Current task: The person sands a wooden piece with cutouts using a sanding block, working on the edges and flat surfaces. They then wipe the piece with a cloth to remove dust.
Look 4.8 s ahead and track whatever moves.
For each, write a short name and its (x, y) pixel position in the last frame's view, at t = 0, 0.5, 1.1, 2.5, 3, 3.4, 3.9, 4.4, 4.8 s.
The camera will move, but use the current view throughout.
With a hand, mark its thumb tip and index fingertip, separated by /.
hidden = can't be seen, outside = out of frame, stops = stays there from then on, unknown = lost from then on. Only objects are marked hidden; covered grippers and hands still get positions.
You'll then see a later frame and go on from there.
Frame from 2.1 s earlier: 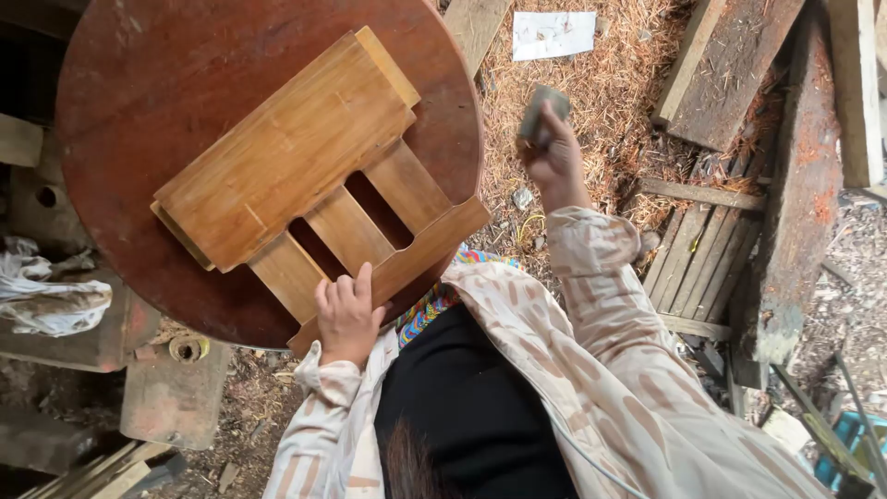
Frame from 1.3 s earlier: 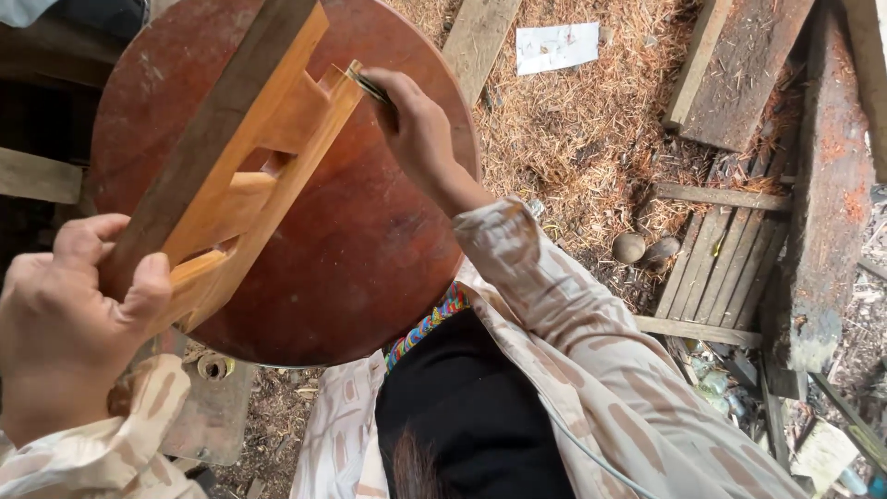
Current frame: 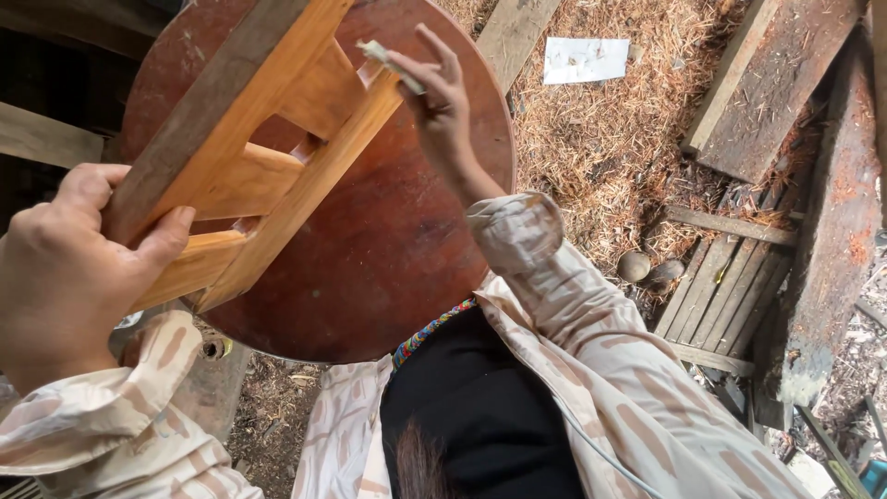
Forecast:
wooden panel with cutouts: (252, 164) (258, 153) (255, 150) (241, 154) (240, 159) (234, 156) stops
gray-green sanding block: (394, 67) (372, 72) (373, 68) (378, 81) (374, 86) (405, 53) (368, 94) (368, 64) (367, 64)
left hand: (181, 212)/(131, 191) (185, 218)/(135, 187) (192, 211)/(144, 182) (185, 204)/(127, 171) (176, 201)/(123, 170) (176, 203)/(116, 173) (176, 200)/(120, 170) (169, 197)/(109, 169) (174, 199)/(118, 175)
right hand: (399, 86)/(395, 56) (375, 81)/(370, 68) (377, 87)/(387, 109) (387, 102)/(369, 78) (371, 112)/(370, 67) (402, 76)/(405, 39) (365, 123)/(364, 84) (390, 94)/(371, 55) (367, 89)/(364, 50)

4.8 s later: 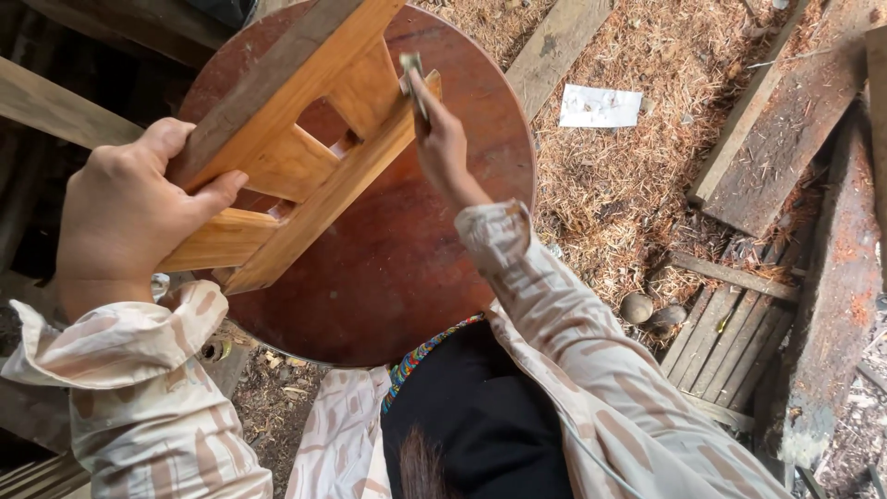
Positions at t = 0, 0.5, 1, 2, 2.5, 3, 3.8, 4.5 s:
wooden panel with cutouts: (294, 148) (291, 144) (283, 141) (272, 148) (269, 149) stops
gray-green sanding block: (414, 86) (372, 180) (346, 157) (363, 149) (349, 120) (357, 138) (346, 157) (357, 158)
left hand: (238, 180)/(193, 153) (234, 170)/(190, 139) (236, 165)/(198, 134) (246, 159)/(204, 116) (247, 156)/(206, 115) (244, 159)/(208, 129) (245, 156)/(206, 99) (242, 159)/(206, 118)
right hand: (411, 108)/(414, 73) (379, 197)/(364, 165) (353, 180)/(342, 145) (369, 162)/(360, 144) (361, 140)/(343, 113) (366, 155)/(348, 128) (339, 161)/(354, 173) (353, 159)/(354, 167)

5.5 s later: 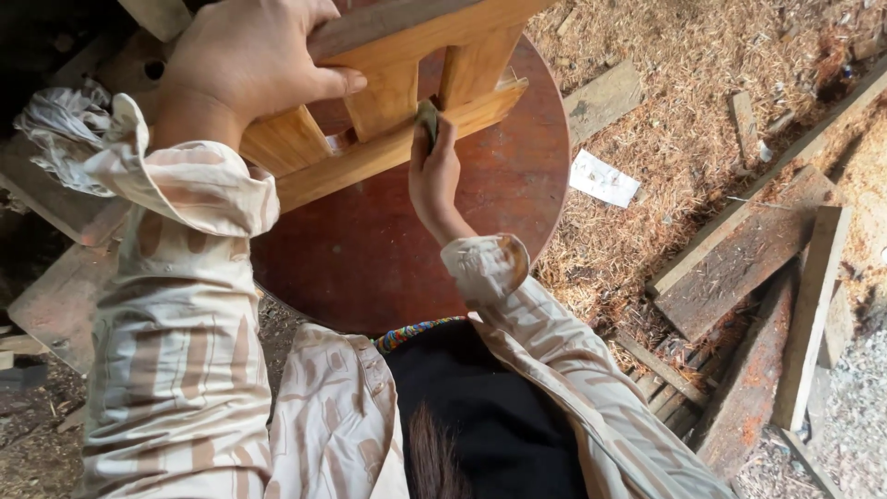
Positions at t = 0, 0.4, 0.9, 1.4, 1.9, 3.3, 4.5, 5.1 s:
gray-green sanding block: (427, 125) (423, 130) (427, 123) (429, 123) (421, 132) (428, 129) (434, 158) (420, 119)
left hand: (360, 85)/(346, 31) (359, 86)/(331, 32) (358, 85)/(327, 38) (362, 87)/(326, 30) (356, 100)/(330, 55) (354, 87)/(328, 41) (355, 92)/(324, 62) (344, 90)/(305, 60)
right hand: (420, 131)/(433, 121) (420, 139)/(428, 116) (420, 131)/(432, 116) (428, 126)/(435, 111) (414, 136)/(422, 123) (424, 140)/(428, 117) (431, 164)/(428, 156) (429, 141)/(433, 118)

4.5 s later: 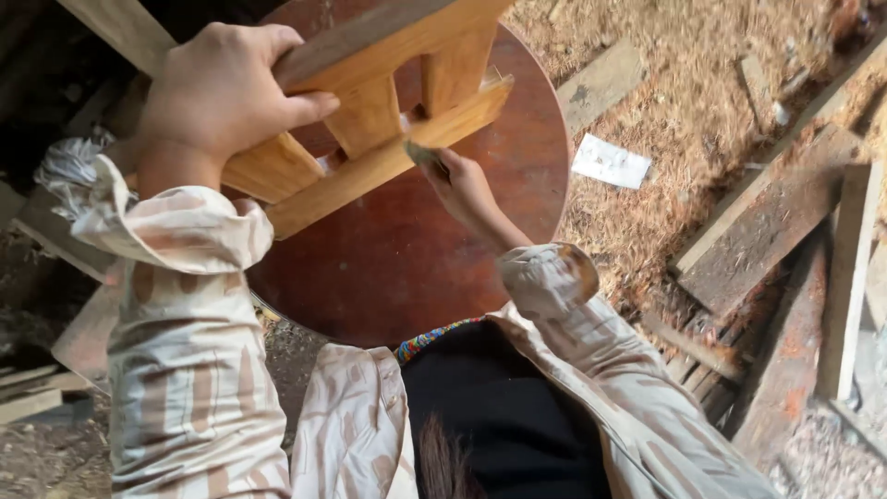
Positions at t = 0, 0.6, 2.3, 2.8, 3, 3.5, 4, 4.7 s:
wooden panel with cutouts: (363, 104) (370, 102) (383, 162) (385, 161) (380, 161) (386, 152) stops
gray-green sanding block: (425, 158) (407, 121) (436, 166) (442, 168) (437, 173) (441, 157) (440, 168) (442, 172)
left hand: (331, 105)/(298, 79) (321, 104)/(279, 80) (359, 156)/(275, 155) (365, 156)/(295, 154) (366, 153)/(300, 148) (367, 153)/(301, 139) (364, 168)/(324, 139) (359, 162)/(331, 109)
right hand: (423, 165)/(419, 157) (419, 142)/(419, 118) (442, 183)/(439, 163) (442, 170)/(440, 151) (439, 181)/(438, 164) (451, 177)/(446, 149) (451, 189)/(446, 166) (444, 185)/(444, 173)

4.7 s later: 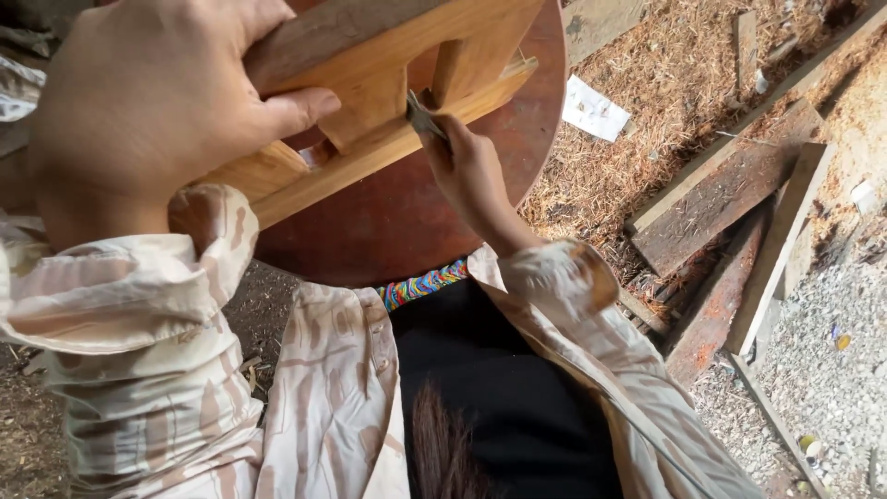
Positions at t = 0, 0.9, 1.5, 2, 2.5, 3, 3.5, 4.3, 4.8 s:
wooden panel with cutouts: (363, 90) (362, 92) (355, 93) (352, 100) (341, 119) (349, 127) (357, 133) (360, 120) (367, 136)
gray-green sanding block: (424, 121) (418, 96) (421, 212) (335, 178) (330, 181) (372, 216) (357, 243) (373, 219) (355, 186)
left hand: (325, 101)/(289, 20) (326, 106)/(274, 61) (325, 99)/(265, 56) (337, 113)/(282, 53) (290, 154)/(200, 99) (278, 140)/(194, 89) (277, 158)/(189, 120) (282, 155)/(200, 107) (309, 185)/(222, 153)
right hand: (425, 138)/(426, 122) (441, 111)/(431, 87) (433, 228)/(426, 205) (358, 207)/(347, 174) (334, 211)/(335, 192) (379, 236)/(376, 231) (360, 241)/(389, 254) (385, 226)/(404, 212) (345, 201)/(357, 198)

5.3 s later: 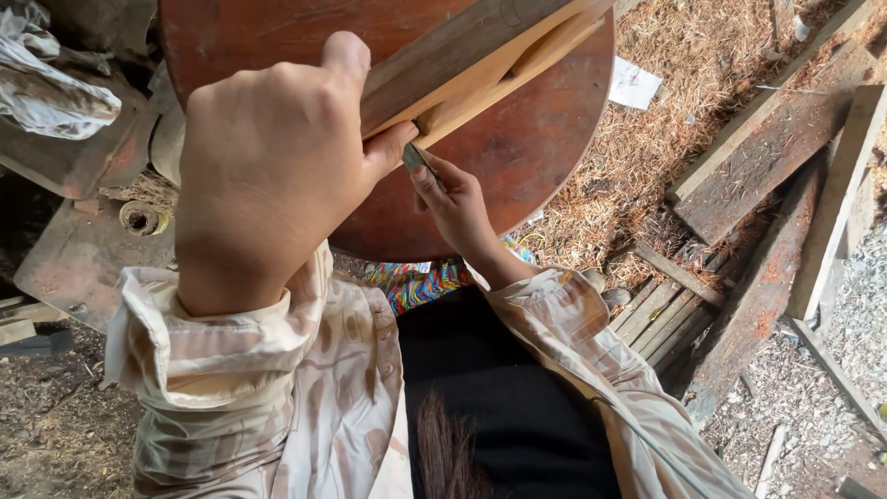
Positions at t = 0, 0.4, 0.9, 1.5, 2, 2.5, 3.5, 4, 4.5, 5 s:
gray-green sanding block: (420, 166) (418, 156) (411, 160) (402, 138) (414, 150) (455, 191) (400, 138) (403, 145) (407, 157) (438, 137)
left hand: (408, 128)/(334, 92) (406, 128)/(336, 83) (404, 127)/(332, 85) (408, 117)/(327, 56) (407, 116)/(339, 65) (396, 113)/(331, 69) (407, 94)/(327, 58) (414, 95)/(321, 56) (419, 102)/(320, 77) (422, 95)/(325, 82)
right hand: (418, 171)/(406, 149) (438, 145)/(408, 178) (409, 175)/(404, 144) (404, 167)/(396, 130) (429, 177)/(416, 130) (472, 223)/(456, 184) (404, 164)/(384, 147) (396, 164)/(389, 111) (415, 181)/(393, 137) (436, 154)/(449, 186)

